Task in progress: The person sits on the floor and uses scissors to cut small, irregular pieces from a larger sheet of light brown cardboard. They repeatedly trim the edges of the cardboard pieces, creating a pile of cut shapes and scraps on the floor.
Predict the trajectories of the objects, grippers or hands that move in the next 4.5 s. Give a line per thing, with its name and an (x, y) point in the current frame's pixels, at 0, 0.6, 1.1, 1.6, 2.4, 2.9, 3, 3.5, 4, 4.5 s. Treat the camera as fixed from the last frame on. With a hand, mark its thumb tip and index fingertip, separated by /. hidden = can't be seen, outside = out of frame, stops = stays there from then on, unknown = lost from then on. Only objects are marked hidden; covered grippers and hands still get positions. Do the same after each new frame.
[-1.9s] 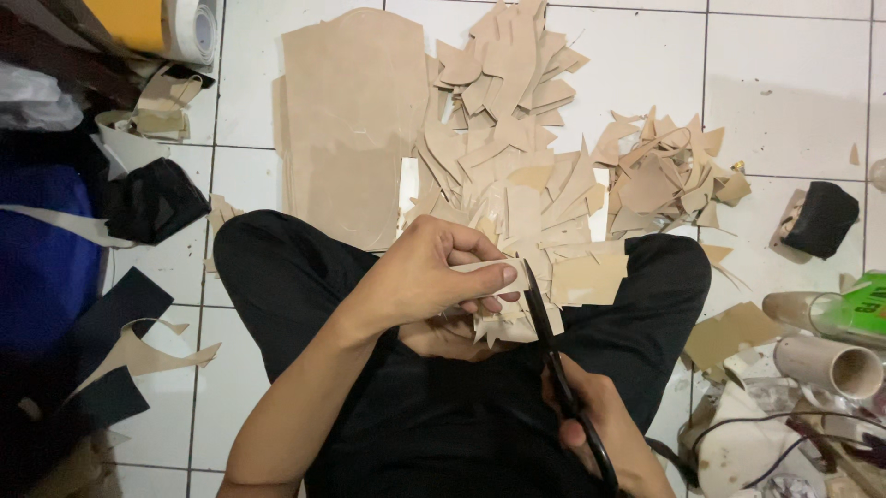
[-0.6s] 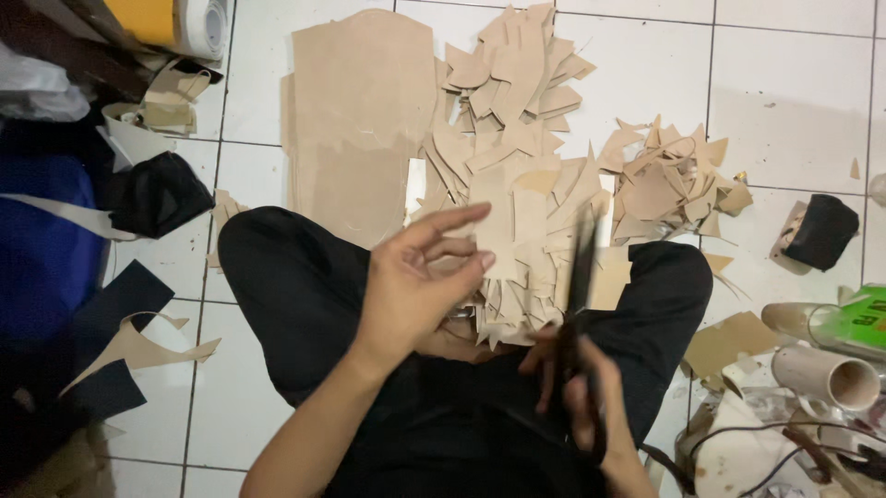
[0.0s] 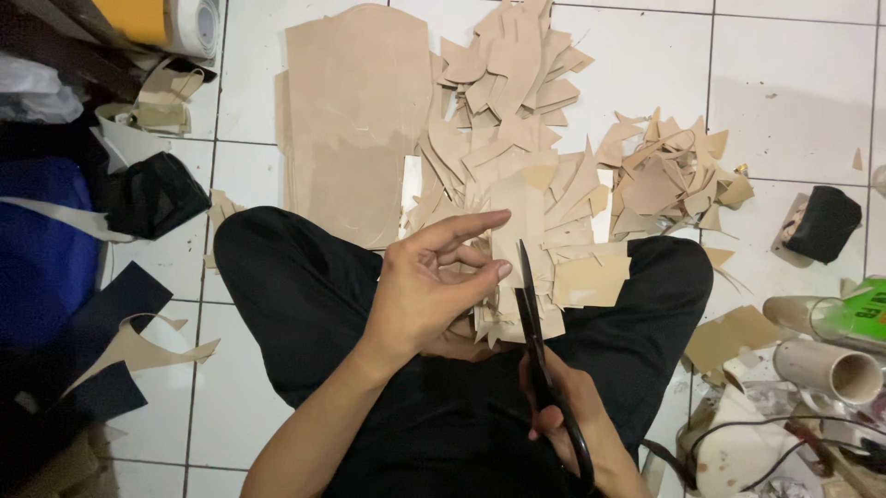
large black scissors: (536, 351) (538, 349) (542, 353) (540, 350) (541, 347) (578, 328) (581, 328) (631, 339) (657, 274) (676, 287)
small tan cardboard strip: (515, 243) (513, 247) (519, 265) (519, 263) (527, 282) (241, 190) (144, 205) hidden hidden hidden
wide four-sided tan cardboard piece: (591, 282) (591, 282) (591, 282) (591, 282) (591, 282) (591, 282) (591, 282) (591, 282) (587, 284) (528, 275)
left hand: (507, 270)/(506, 219) (508, 274)/(504, 213) (513, 276)/(509, 226) (515, 276)/(507, 226) (529, 289)/(522, 239) (249, 213)/(237, 213) (155, 226)/(150, 222) (219, 274)/(183, 276) (567, 314)/(578, 299) (535, 263)/(527, 265)
right hand: (558, 418)/(516, 389) (545, 406)/(537, 409) (571, 405)/(520, 408) (557, 409)/(529, 415) (530, 382)/(522, 380) (581, 367)/(553, 371) (577, 352)/(550, 373) (612, 366)/(593, 364) (596, 299)/(646, 302) (597, 313)/(629, 304)

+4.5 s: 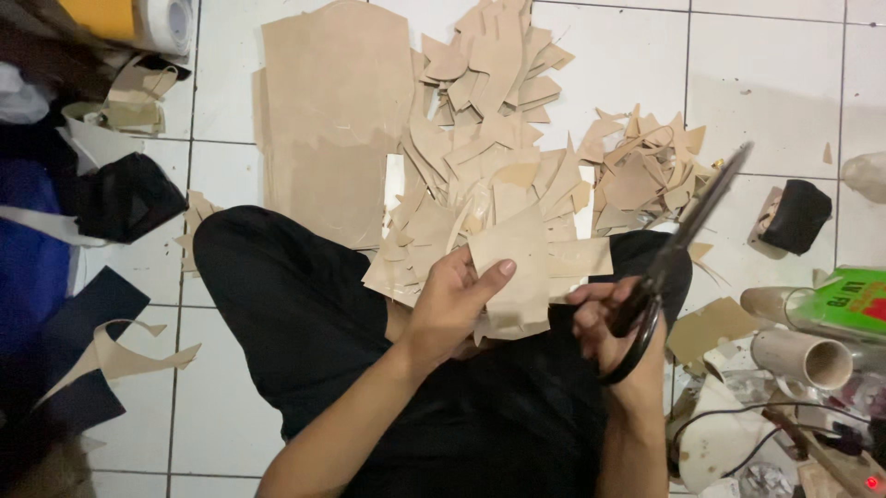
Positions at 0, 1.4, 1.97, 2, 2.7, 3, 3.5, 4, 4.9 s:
large black scissors: (658, 279) (533, 338) (533, 338) (532, 337) (530, 339) (534, 343) (533, 343) (538, 338) (524, 339)
wide four-sided tan cardboard piece: (511, 270) (536, 197) (536, 197) (535, 197) (535, 204) (542, 230) (540, 232) (542, 260) (453, 257)
left hand: (519, 258)/(510, 260) (518, 254)/(509, 198) (518, 259)/(510, 199) (518, 260)/(510, 199) (516, 242)/(506, 183) (524, 267)/(518, 208) (522, 271)/(514, 195) (529, 295)/(523, 225) (478, 240)/(476, 231)
right hand: (581, 306)/(612, 297) (546, 407)/(505, 367) (533, 403)/(507, 378) (533, 402)/(508, 379) (531, 404)/(509, 379) (537, 403)/(510, 380) (534, 405)/(512, 389) (540, 394)/(517, 377) (535, 395)/(519, 381)

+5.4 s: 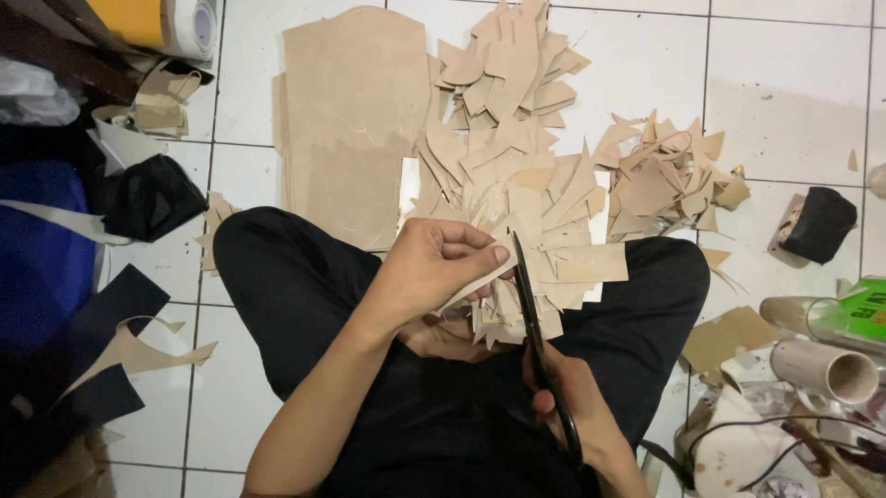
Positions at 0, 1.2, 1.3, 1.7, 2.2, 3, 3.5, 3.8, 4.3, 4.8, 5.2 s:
large black scissors: (536, 343) (640, 281) (614, 283) (541, 362) (544, 360) (620, 293) (550, 337) (530, 354) stops
wide four-sided tan cardboard piece: (479, 273) (518, 302) (508, 300) (481, 277) (482, 277) (524, 277) (484, 226) (510, 233) stops
left hand: (505, 251)/(502, 261) (542, 307)/(536, 276) (535, 297)/(541, 307) (506, 274)/(501, 288) (510, 273)/(500, 287) (520, 276)/(522, 265) (482, 257)/(478, 214) (498, 260)/(496, 220) (502, 266)/(502, 223) (503, 265)/(503, 222) (503, 260)/(496, 197)
right hand: (548, 397)/(536, 388) (550, 304)/(562, 300) (523, 321)/(551, 307) (553, 413)/(520, 391) (563, 423)/(538, 401) (540, 345)/(555, 324) (558, 396)/(509, 351) (552, 412)/(512, 395) (567, 413)/(510, 392) (553, 408)/(526, 403) (535, 380)/(533, 390)

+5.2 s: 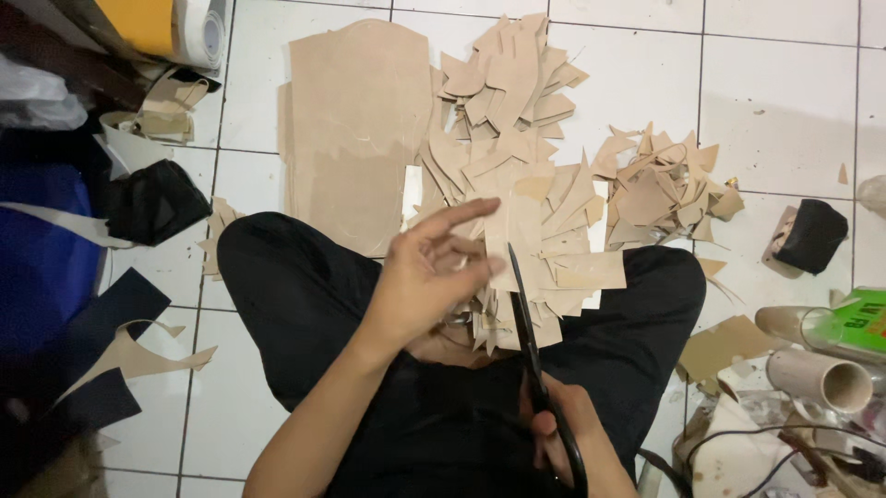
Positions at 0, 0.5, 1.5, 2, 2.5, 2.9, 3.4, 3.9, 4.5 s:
large black scissors: (532, 360) (534, 359) (533, 362) (575, 335) (575, 346) (616, 356) (599, 361) (557, 363) (541, 365)
wide four-sided tan cardboard piece: (509, 246) (515, 270) (526, 286) (183, 239) (227, 254) hidden hidden hidden hidden
tapered tan cardboard piece: hidden hidden hidden hidden hidden hidden (503, 238) (476, 250) (474, 251)
left hand: (502, 267)/(495, 205) (509, 283)/(506, 233) (530, 302)/(519, 252) (193, 243)/(175, 231) (243, 278)/(243, 279) (411, 227)/(403, 211) (500, 241)/(490, 234) (493, 256)/(489, 235) (512, 269)/(496, 237)
right hand: (532, 388)/(530, 397) (562, 412)/(524, 444) (514, 388)/(514, 392) (577, 363)/(551, 381) (570, 371)/(549, 387) (615, 376)/(583, 401) (594, 387)/(569, 399) (552, 407)/(528, 394) (555, 422)/(505, 381)

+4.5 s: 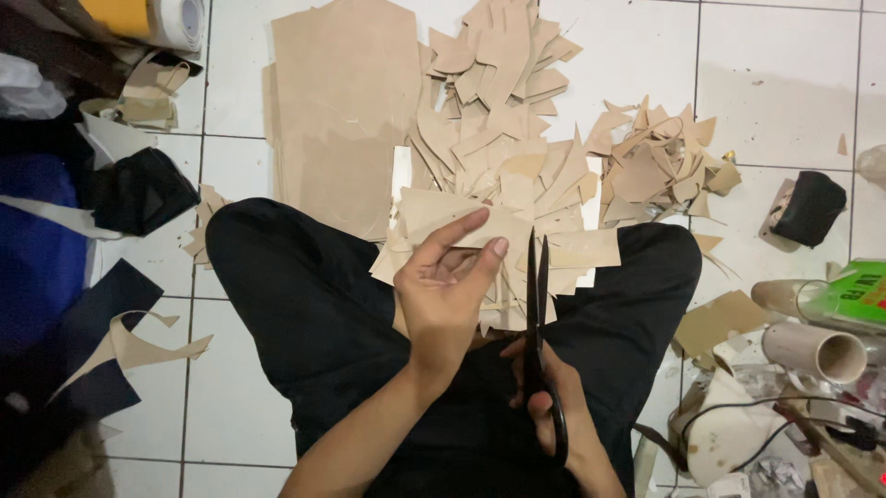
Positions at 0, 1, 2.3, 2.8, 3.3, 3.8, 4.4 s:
large black scissors: (536, 343) (530, 328) (612, 294) (604, 303) (616, 296) (629, 317) (666, 334)
tapered tan cardboard piece: (464, 228) (462, 223) (522, 296) (494, 264) (540, 299) (553, 317) (590, 324)
curved tan cardboard scrap: hidden hidden hidden hidden hidden (454, 68) outside
left hand: (503, 246)/(487, 214) (509, 248)/(487, 209) (525, 305)/(534, 292) (490, 269)/(489, 275) (468, 238)/(479, 220) (458, 92)/(460, 90) (429, 7)/outside
right hand: (549, 399)/(500, 360) (536, 382)/(509, 362) (530, 332)/(551, 315) (551, 338)/(580, 327) (550, 316)/(586, 318) (562, 333)/(592, 337) (597, 339)/(627, 347)

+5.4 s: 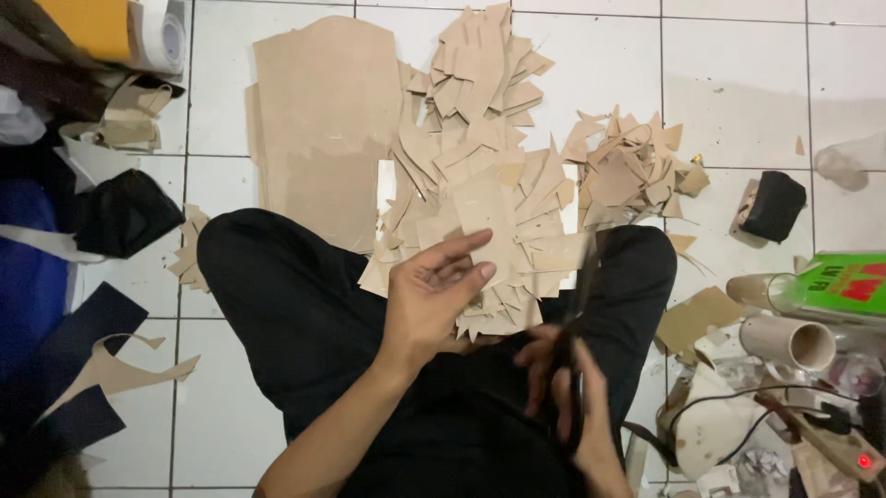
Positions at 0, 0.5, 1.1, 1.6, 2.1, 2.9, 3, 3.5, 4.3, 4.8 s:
large black scissors: (570, 332) (527, 364) (522, 368) (526, 367) (532, 370) (531, 367) (533, 365) (528, 355) (524, 352) (584, 339)
tapered tan cardboard piece: (485, 232) (509, 243) (508, 251) (512, 254) (520, 277) (518, 292) (521, 298) (473, 278) (478, 285) (467, 260)
left hand: (493, 269)/(489, 234) (512, 291)/(507, 245) (510, 302)/(506, 253) (513, 302)/(509, 253) (515, 301)/(512, 243) (517, 309)/(511, 252) (523, 318)/(517, 262) (485, 262)/(485, 274) (498, 267)/(494, 280) (462, 240)/(461, 229)
right hand: (568, 385)/(534, 325) (528, 408)/(498, 385) (532, 427)/(502, 409) (517, 394)/(504, 405) (544, 420)/(512, 414) (531, 406)/(512, 407) (535, 414)/(511, 404) (538, 407)/(512, 400) (543, 404)/(526, 406) (577, 374)/(538, 374)

